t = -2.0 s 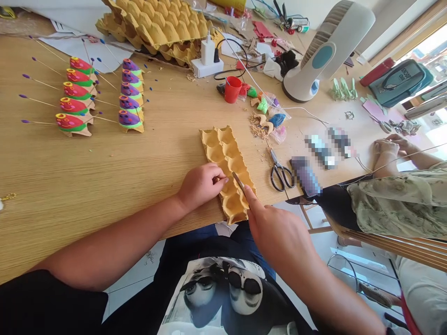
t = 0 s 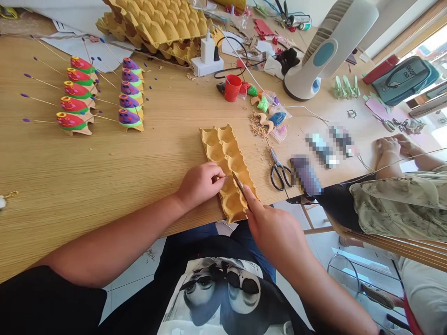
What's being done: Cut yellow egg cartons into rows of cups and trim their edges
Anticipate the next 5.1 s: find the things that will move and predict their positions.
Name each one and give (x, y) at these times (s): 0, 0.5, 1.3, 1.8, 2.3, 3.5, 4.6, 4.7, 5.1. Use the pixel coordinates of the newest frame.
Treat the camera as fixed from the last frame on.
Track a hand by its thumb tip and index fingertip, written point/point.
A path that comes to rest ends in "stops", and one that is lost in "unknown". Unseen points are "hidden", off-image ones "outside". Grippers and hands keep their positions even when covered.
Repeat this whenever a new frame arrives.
two-row yellow egg carton strip: (229, 172) (228, 171) (228, 171) (230, 172) (226, 164) (219, 152) stops
red and black utility knife: (242, 186) (252, 193) (252, 208) (249, 207) (249, 202) (244, 195) (246, 199) (243, 193) (243, 193)
left hand: (224, 177)/(221, 181) (224, 178)/(222, 181) (229, 193)/(226, 192) (229, 193)/(224, 197) (226, 184)/(221, 188) (227, 188)/(221, 195) stops
right hand: (254, 215)/(246, 186) (263, 217)/(255, 190) (264, 235)/(257, 207) (264, 237)/(254, 206) (261, 231)/(254, 203) (253, 223)/(249, 199) stops

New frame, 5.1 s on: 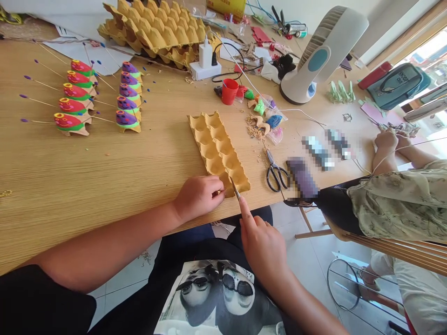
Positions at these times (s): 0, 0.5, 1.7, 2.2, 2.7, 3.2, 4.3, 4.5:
two-row yellow egg carton strip: (218, 154) (218, 154) (219, 153) (217, 152) (219, 153) (220, 148) (187, 85) (185, 90)
red and black utility knife: (238, 195) (242, 205) (243, 205) (239, 194) (269, 181) (256, 155) (262, 152) (262, 152)
left hand: (222, 190)/(217, 196) (223, 189)/(219, 195) (222, 189)/(219, 194) (221, 188)/(218, 194) (222, 187)/(221, 192) (219, 180)/(218, 184) (196, 131)/(198, 130) (194, 135)/(195, 138)
right hand: (249, 226)/(243, 199) (250, 231)/(243, 204) (251, 230)/(244, 204) (246, 221)/(242, 197) (269, 192)/(270, 181) (256, 163)/(258, 151) (216, 142)/(224, 113) (211, 150)/(217, 117)

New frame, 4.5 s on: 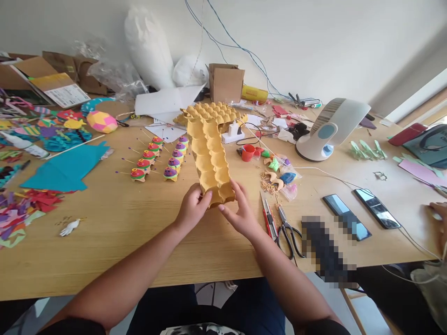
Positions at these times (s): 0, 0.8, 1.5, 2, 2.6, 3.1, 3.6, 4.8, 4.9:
two-row yellow egg carton strip: (210, 160) (229, 182) (226, 184) (226, 198) (227, 201) (224, 202) stops
red and black utility knife: (268, 216) (268, 216) (268, 216) (268, 216) (265, 214) (263, 219) (239, 262) (233, 249) (232, 246)
right hand: (221, 205)/(231, 178) (226, 214)/(223, 205) (232, 197)/(230, 186) (234, 200)/(236, 197) (269, 224)/(270, 213) (268, 231)/(267, 215) (245, 282)/(243, 254) (238, 289)/(236, 248) (238, 287)/(236, 247)

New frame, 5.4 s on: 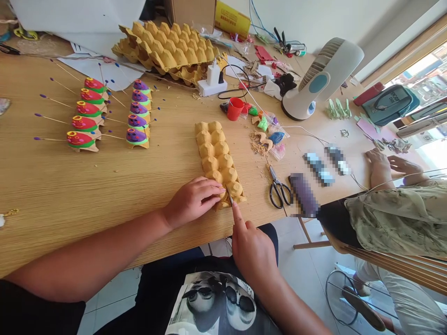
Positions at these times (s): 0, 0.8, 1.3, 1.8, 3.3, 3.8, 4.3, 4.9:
red and black utility knife: (233, 202) (234, 202) (233, 203) (234, 205) (235, 214) (234, 208) (233, 208) (234, 213)
right hand: (241, 233)/(235, 206) (242, 233)/(236, 206) (240, 232)/(236, 205) (240, 232)/(236, 205) (241, 241)/(239, 216) (241, 233)/(237, 208) (240, 236)/(234, 208) (242, 244)/(237, 216)

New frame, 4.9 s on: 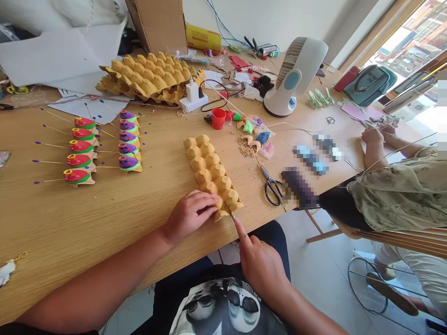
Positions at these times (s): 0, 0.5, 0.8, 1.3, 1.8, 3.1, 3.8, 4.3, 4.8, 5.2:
red and black utility knife: (233, 218) (236, 224) (237, 223) (237, 224) (237, 221) (232, 213) (232, 212) (230, 209) (227, 203) (230, 207)
right hand: (246, 247)/(237, 220) (251, 256)/(238, 228) (250, 255)/(240, 227) (260, 263)/(240, 226) (253, 255)/(240, 226) (243, 238)/(235, 215) (247, 238)/(235, 214) (241, 233)/(232, 210) (241, 229)/(232, 207) (242, 233)/(233, 210)

